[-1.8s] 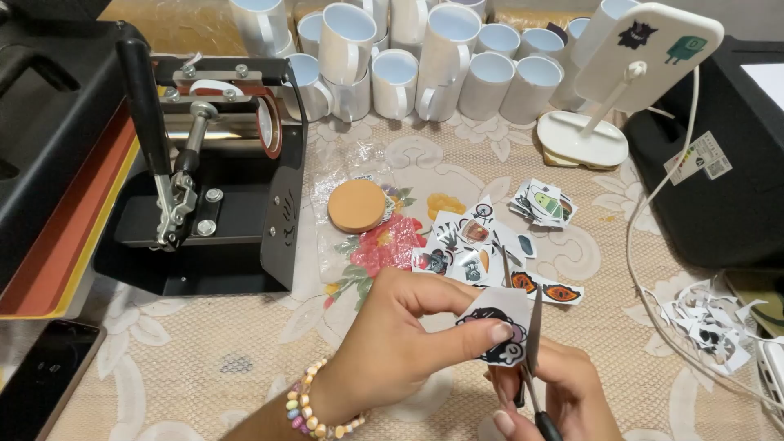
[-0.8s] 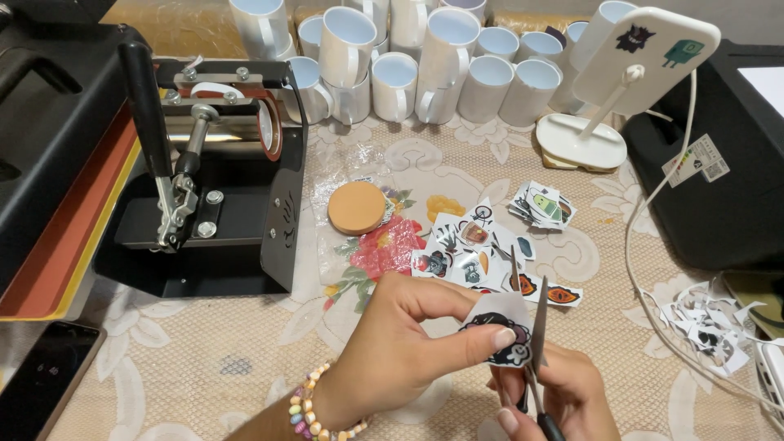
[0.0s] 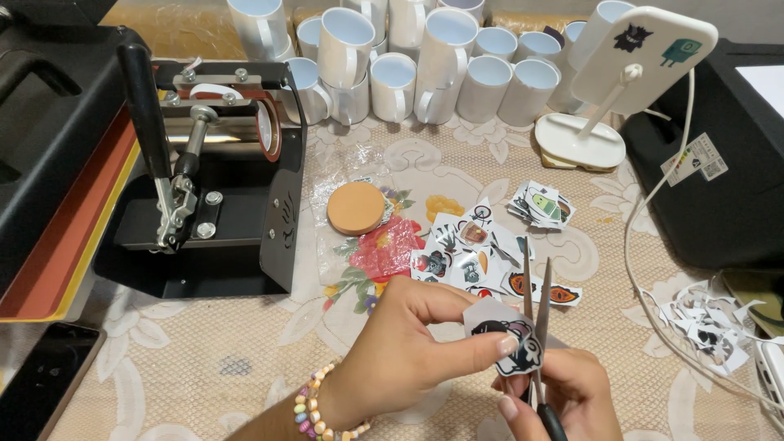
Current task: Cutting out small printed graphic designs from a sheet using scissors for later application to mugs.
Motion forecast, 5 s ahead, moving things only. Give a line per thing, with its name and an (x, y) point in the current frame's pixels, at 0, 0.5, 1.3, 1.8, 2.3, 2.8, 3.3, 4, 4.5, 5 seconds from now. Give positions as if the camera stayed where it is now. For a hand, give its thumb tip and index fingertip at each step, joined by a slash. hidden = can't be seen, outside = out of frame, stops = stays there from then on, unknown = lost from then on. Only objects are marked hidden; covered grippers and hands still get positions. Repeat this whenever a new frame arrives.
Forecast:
black cat cutout with pink bow: (503, 338) (499, 324) (503, 308) (506, 314) (504, 314) (495, 319) (492, 327) (491, 334) (496, 334) (498, 333)
left hand: (513, 344)/(495, 358) (502, 325)/(500, 331) (516, 322)/(475, 360) (523, 324)/(512, 367) (519, 325)/(510, 361) (504, 331)/(505, 325) (499, 340)/(491, 334) (498, 347)/(494, 337) (505, 346)/(496, 344) (508, 344)/(500, 342)
right hand: (504, 399)/(529, 353) (496, 395)/(522, 406) (496, 389)/(522, 403) (499, 386)/(508, 389) (501, 389)/(493, 352) (496, 401)/(524, 407) (493, 404)/(518, 406) (492, 409)/(515, 408) (496, 401)/(502, 397) (500, 401)/(489, 357)

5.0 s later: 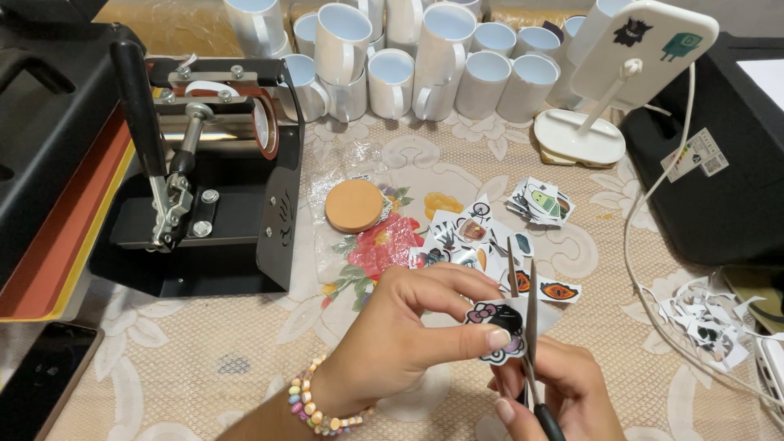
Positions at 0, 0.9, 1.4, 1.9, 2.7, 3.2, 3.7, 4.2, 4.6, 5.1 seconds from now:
black-handled scissors: (528, 361) (530, 356) (530, 354) (530, 353) (527, 359) (520, 375) (544, 356) (532, 358) (532, 353) (535, 351)
black cat cutout with pink bow: (496, 330) (503, 330) (503, 330) (503, 332) (489, 337) (473, 354) (502, 318) (497, 324) stops
left hand: (506, 341)/(497, 339) (507, 323)/(510, 316) (511, 324)/(512, 315) (511, 324)/(513, 315) (498, 334)/(500, 327) (484, 355)/(488, 348) (514, 337)/(508, 326) (510, 329)/(518, 308) (509, 327)/(518, 313) (512, 331)/(520, 315)
right hand: (498, 397)/(487, 354) (498, 387)/(494, 354) (496, 383)/(503, 376) (495, 380)/(508, 381) (500, 393)/(520, 398) (495, 413)/(534, 421) (505, 391)/(500, 352) (498, 385)/(510, 383) (495, 380)/(506, 381) (497, 379)/(505, 376)

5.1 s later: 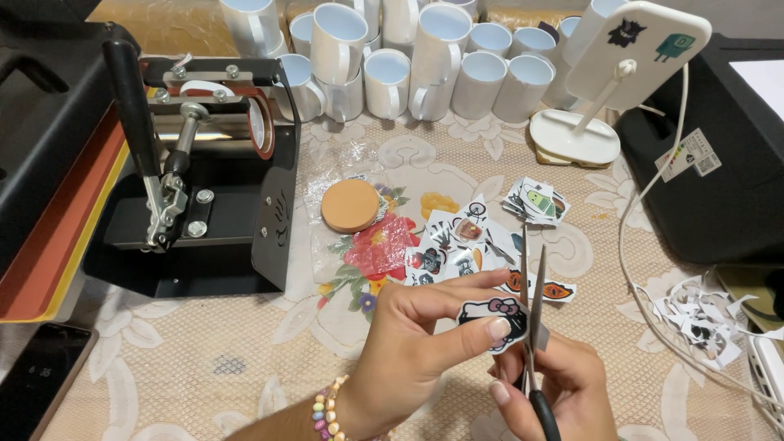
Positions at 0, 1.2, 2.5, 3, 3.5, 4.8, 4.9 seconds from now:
black-handled scissors: (529, 350) (535, 360) (526, 357) (525, 353) (524, 350) (568, 381) (570, 384)
black cat cutout with pink bow: (492, 322) (485, 333) (483, 332) (484, 329) (483, 327) (389, 341) (384, 330)
left hand: (506, 330)/(514, 314) (498, 346)/(504, 330) (496, 341)/(497, 335) (495, 336)/(486, 338) (497, 331)/(480, 349) (391, 351)/(394, 337) (378, 341)/(387, 326)
right hand: (491, 378)/(500, 375) (510, 404)/(541, 413) (497, 393)/(527, 402) (495, 392)/(519, 400) (493, 386)/(515, 394) (560, 422)/(580, 392) (567, 420)/(588, 396)

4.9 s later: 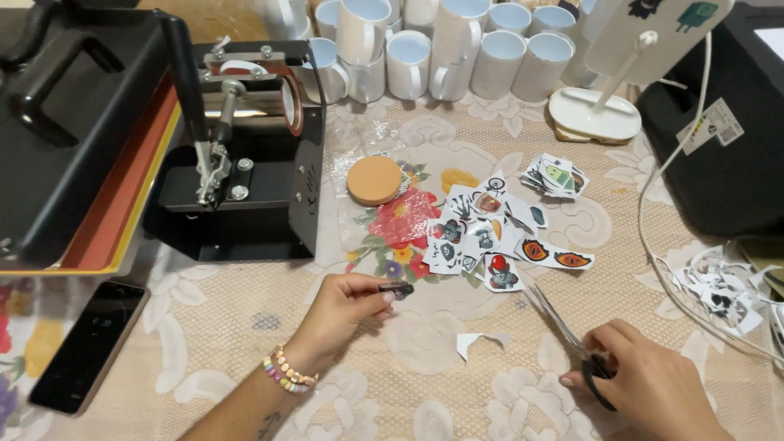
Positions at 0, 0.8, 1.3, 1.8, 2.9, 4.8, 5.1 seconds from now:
black-handled scissors: (573, 343) (547, 333) stops
black cat cutout with pink bow: (396, 290) (392, 284) (403, 265) (386, 258) (381, 207) (391, 205) (391, 205)
curved white paper offcut: (479, 342) (479, 342) (479, 342) (479, 342) (479, 342) (472, 345) (458, 361)
left hand: (390, 300)/(399, 288) (391, 297)/(385, 283) (350, 252)/(360, 256) (339, 254)/(357, 246) (347, 242)/(351, 249) (457, 362)/(456, 348) (462, 364)/(457, 360)
right hand: (571, 376)/(591, 354) (406, 309)/(399, 304) (415, 277)/(413, 272) (397, 271)/(399, 266) (392, 228)/(396, 234) unknown

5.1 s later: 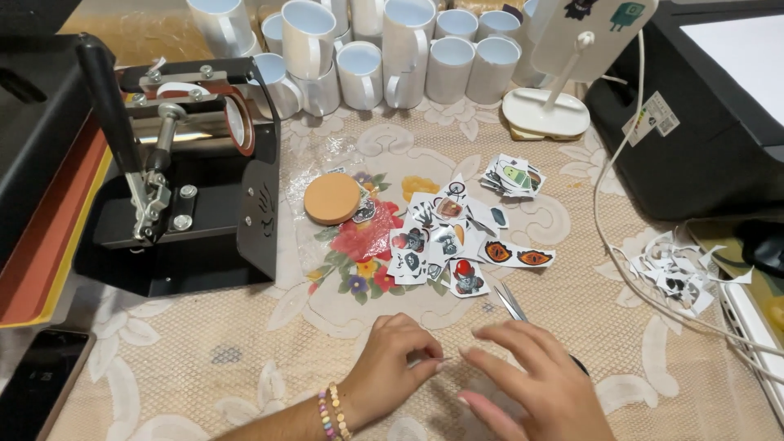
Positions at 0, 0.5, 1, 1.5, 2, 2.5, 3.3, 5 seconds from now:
gray and red graphic cutout: (468, 278) (468, 278) (468, 278) (468, 278) (468, 278) (468, 278) (469, 282) (420, 324)
curved white paper offcut: (441, 364) (460, 352) (479, 340) (468, 329) (567, 292) hidden hidden hidden
left hand: (444, 367)/(439, 364) (447, 287)/(442, 282) (445, 294)/(440, 288) (475, 314)/(469, 315) (446, 298)/(447, 299) (392, 283)/(395, 286) (386, 286)/(391, 288) (424, 324)/(424, 314)
right hand: (462, 395)/(469, 353) (524, 308)/(512, 296) (492, 326)/(486, 310) (478, 323)/(476, 307) (585, 292)/(581, 279) (761, 299)/(778, 259) (482, 304)/(471, 292) unknown

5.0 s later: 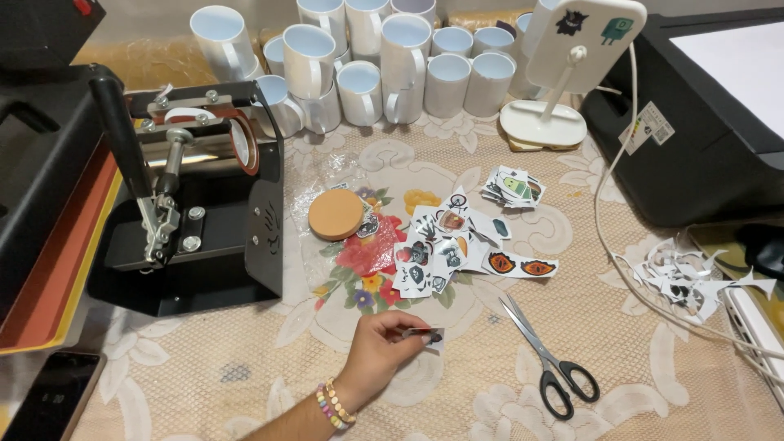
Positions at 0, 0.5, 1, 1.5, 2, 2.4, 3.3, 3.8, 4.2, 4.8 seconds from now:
black-handled scissors: (545, 358) (541, 348) (545, 346) (490, 320) (510, 265) (517, 280) (463, 303) stops
gray and red graphic cutout: (426, 338) (412, 319) (408, 320) (417, 317) (435, 288) (419, 259) (420, 272) (421, 271) (419, 264) (418, 263)
left hand: (430, 338)/(430, 328) (417, 318)/(421, 324) (420, 328)/(418, 310) (416, 315)/(404, 337) (442, 300)/(442, 294) (443, 270)/(441, 277) (444, 273)/(436, 299) (444, 272)/(438, 298) (448, 271)/(427, 307) (449, 274)/(440, 300)

